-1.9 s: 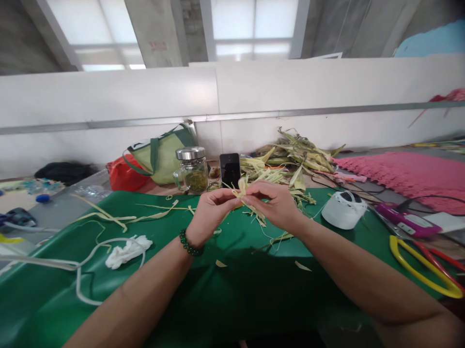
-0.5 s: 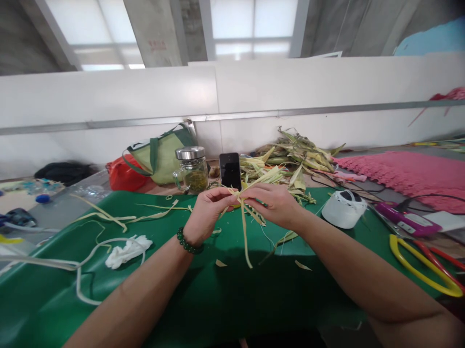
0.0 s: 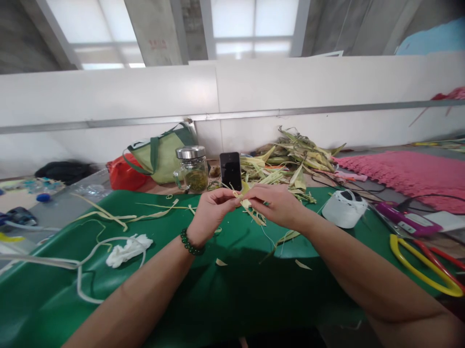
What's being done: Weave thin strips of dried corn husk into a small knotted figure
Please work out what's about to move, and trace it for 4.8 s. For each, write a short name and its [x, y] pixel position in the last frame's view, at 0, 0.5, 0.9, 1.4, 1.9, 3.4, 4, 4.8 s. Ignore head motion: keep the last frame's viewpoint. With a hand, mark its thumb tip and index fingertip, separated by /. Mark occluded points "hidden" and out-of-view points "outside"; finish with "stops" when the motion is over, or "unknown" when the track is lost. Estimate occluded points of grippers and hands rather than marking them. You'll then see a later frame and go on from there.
left hand: [247, 201]/[242, 199] [248, 202]/[247, 200] [248, 200]/[248, 200] [239, 189]/[237, 196] [243, 191]/[240, 198] [244, 197]/[242, 195] [245, 197]/[242, 194] [248, 199]/[243, 200]
right hand: [246, 199]/[243, 204] [244, 197]/[245, 199] [244, 198]/[245, 198] [245, 191]/[256, 204] [240, 192]/[242, 198] [243, 203]/[237, 204] [246, 203]/[238, 204] [243, 195]/[242, 199]

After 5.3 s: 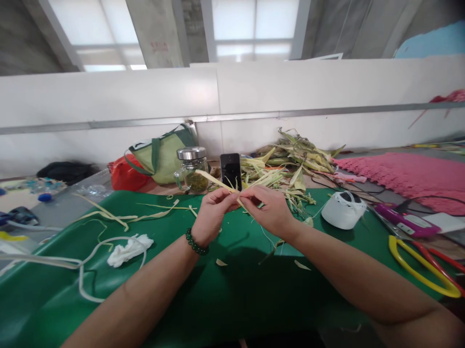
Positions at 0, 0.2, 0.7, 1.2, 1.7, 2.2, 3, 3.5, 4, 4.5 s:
left hand: [243, 194]/[240, 198] [241, 191]/[235, 198] [245, 194]/[237, 201] [248, 205]/[244, 203] [248, 209]/[246, 208] [249, 209]/[246, 209] [244, 202]/[236, 198] [246, 203]/[237, 199] [243, 202]/[237, 201] [244, 199]/[234, 197]
right hand: [242, 197]/[241, 202] [242, 193]/[245, 195] [242, 205]/[236, 202] [244, 200]/[243, 198] [243, 196]/[247, 202] [249, 191]/[250, 197] [243, 197]/[244, 204] [248, 200]/[245, 205] [249, 201]/[249, 209] [243, 194]/[243, 197]

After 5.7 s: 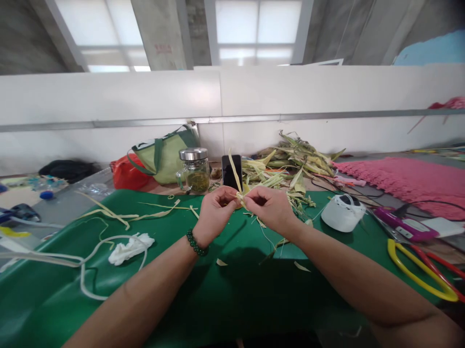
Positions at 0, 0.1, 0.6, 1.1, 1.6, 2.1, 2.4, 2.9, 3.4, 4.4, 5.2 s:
knotted corn husk strips: [240, 197] [241, 197] [241, 198] [244, 200] [254, 206] [253, 209] [257, 213] [253, 209] [244, 204] [236, 205] [239, 198]
left hand: [244, 201]/[239, 198] [243, 201]/[240, 198] [241, 207]/[243, 185] [242, 207]/[237, 173] [250, 219]/[256, 195] [260, 214]/[259, 218] [265, 222]/[265, 223] [265, 223]/[262, 225] [254, 209]/[254, 211] [249, 202]/[245, 214] [244, 195]/[246, 197]
right hand: [246, 199]/[246, 205] [246, 199]/[247, 206] [244, 197]/[244, 202] [249, 193]/[253, 196] [247, 201]/[257, 209] [248, 201]/[250, 207] [250, 197]/[256, 203] [246, 201]/[247, 206] [245, 203]/[248, 205] [252, 204]/[265, 215] [243, 199]/[258, 209]

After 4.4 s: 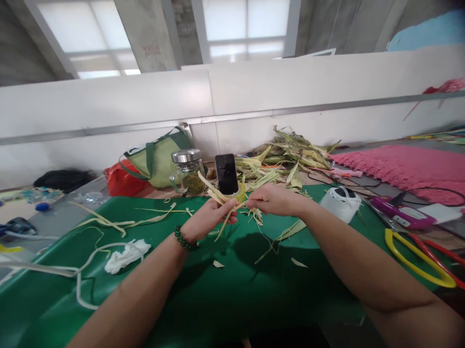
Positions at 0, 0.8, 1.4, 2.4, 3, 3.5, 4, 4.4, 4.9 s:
knotted corn husk strips: [230, 205] [232, 198] [227, 196] [232, 200] [231, 200] [239, 203] [231, 200] [234, 205] [230, 208]
left hand: [242, 201]/[239, 214] [236, 195]/[239, 196] [231, 190]/[231, 192] [245, 202]/[239, 217] [244, 215]/[238, 227] [254, 215]/[245, 226] [241, 197]/[244, 208] [245, 207]/[245, 210] [243, 213]/[239, 224]
right hand: [245, 203]/[260, 214] [235, 199]/[252, 208] [235, 210]/[246, 218] [237, 189]/[247, 208] [232, 208]/[235, 213] [240, 199]/[247, 207] [240, 204]/[251, 209] [246, 208]/[250, 213] [246, 202]/[251, 207]

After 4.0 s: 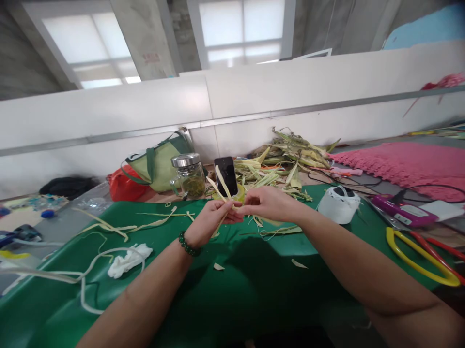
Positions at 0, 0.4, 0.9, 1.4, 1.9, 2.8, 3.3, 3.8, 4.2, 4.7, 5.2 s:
knotted corn husk strips: [230, 202] [233, 207] [229, 210] [231, 207] [235, 207] [234, 215] [231, 214] [232, 205] [237, 208] [235, 211] [236, 226]
left hand: [239, 199]/[243, 209] [244, 209]/[244, 212] [242, 215]/[238, 226] [245, 222]/[242, 231] [245, 208]/[245, 220] [242, 211]/[244, 226] [244, 219]/[236, 232] [241, 222]/[235, 230] [243, 213]/[238, 223] [246, 219]/[242, 228] unknown
right hand: [239, 207]/[249, 211] [245, 210]/[250, 214] [245, 204]/[250, 209] [229, 213]/[233, 215] [236, 208]/[242, 203] [247, 210]/[250, 216] [247, 212]/[249, 218] [229, 214]/[236, 217] [239, 192]/[248, 204] [232, 204]/[249, 211] [236, 217]/[232, 219]

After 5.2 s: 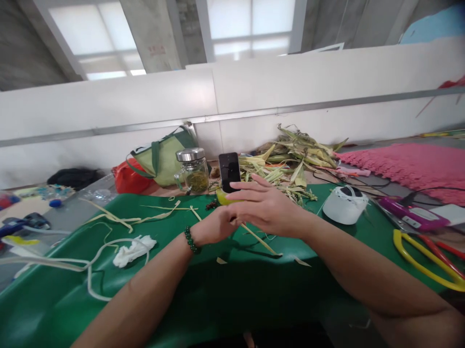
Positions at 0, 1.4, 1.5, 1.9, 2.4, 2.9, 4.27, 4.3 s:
knotted corn husk strips: [241, 222] [232, 198] [231, 199] [230, 201] [228, 202] [231, 202] [225, 199] [225, 199]
right hand: [242, 213]/[236, 215] [242, 202]/[246, 206] [242, 204]/[244, 208] [242, 202]/[244, 206] [244, 201]/[247, 206] [246, 200]/[250, 206] [244, 208]/[252, 211] [244, 208]/[252, 211]

